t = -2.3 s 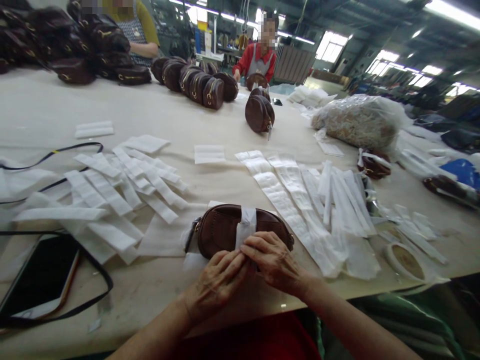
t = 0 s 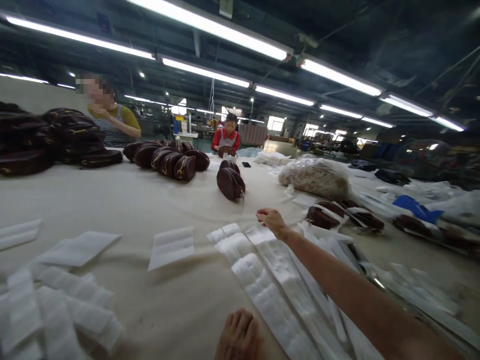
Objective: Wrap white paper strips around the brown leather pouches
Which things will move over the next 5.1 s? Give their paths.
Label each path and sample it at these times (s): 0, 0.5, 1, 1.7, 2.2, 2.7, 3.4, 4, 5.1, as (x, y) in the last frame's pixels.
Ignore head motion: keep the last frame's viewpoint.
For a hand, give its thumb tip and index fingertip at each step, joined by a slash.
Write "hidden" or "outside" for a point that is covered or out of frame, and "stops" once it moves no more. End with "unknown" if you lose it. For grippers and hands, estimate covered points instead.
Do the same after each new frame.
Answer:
brown leather pouch: (230, 183) (229, 184) (226, 245) outside outside outside outside outside outside
right hand: (255, 213)/(256, 214) (232, 188)/(235, 184) (252, 231)/(257, 230) outside outside outside outside outside outside

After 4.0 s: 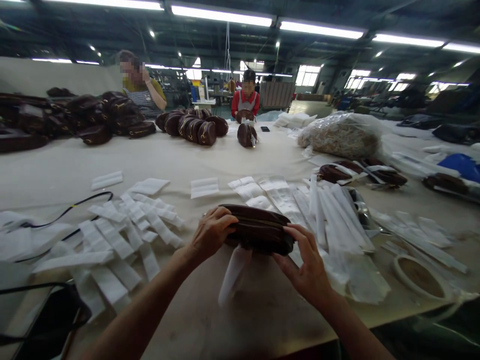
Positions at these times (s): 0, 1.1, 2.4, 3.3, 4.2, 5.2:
brown leather pouch: (253, 230) (232, 243) (230, 239) (215, 234) (215, 246) (205, 247)
white paper strip: hidden hidden hidden (263, 202) (204, 212) (219, 261)
left hand: (232, 224)/(238, 223) (230, 234)/(229, 221) (228, 242)/(226, 236) (224, 241)/(227, 233) (223, 238)/(216, 226) (214, 246)/(228, 231)
right hand: (276, 250)/(283, 227) (247, 238)/(246, 225) (362, 226)/(363, 232) (253, 195)/(256, 198) (226, 218)/(222, 225) (234, 254)/(213, 249)

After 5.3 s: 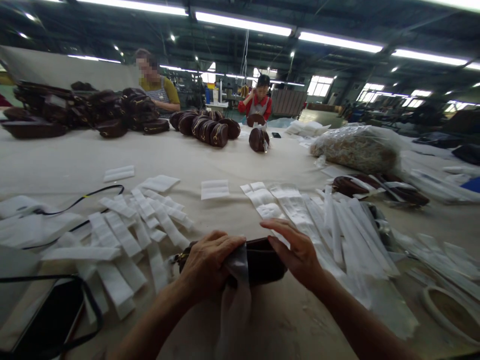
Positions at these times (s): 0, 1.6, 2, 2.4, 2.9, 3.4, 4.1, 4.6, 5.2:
brown leather pouch: (236, 262) (239, 282) (240, 282) (239, 284) (238, 281) (240, 282) stops
white paper strip: (237, 264) (239, 243) (245, 234) (253, 236) (241, 239) (247, 257) (244, 273) (243, 275) (244, 282)
left hand: (228, 256)/(246, 241) (242, 254)/(240, 248) (248, 255)/(241, 250) (247, 255)/(244, 250) (233, 252)/(231, 248) (238, 294)/(252, 280) (233, 295)/(244, 280) (232, 303)/(249, 289) (231, 315)/(244, 301)
right hand: (271, 239)/(259, 226) outside unknown

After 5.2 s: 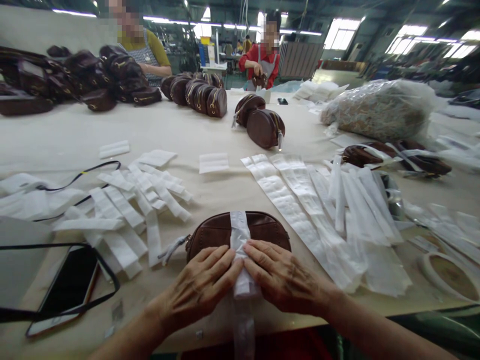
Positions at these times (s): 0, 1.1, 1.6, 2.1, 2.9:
brown leather pouch: (239, 246) (231, 240) (231, 241) (231, 241) (239, 234)
white paper strip: (241, 248) (239, 234) (240, 238) stops
narrow folded white paper strip: hidden hidden (385, 205) (403, 181) (280, 265)
left hand: (227, 276)/(241, 265) (229, 280)/(247, 272) unknown
right hand: (258, 276)/(241, 263) (260, 279)/(248, 264) (396, 204)/(394, 208) (388, 198)/(385, 199) (233, 273)/(234, 276)

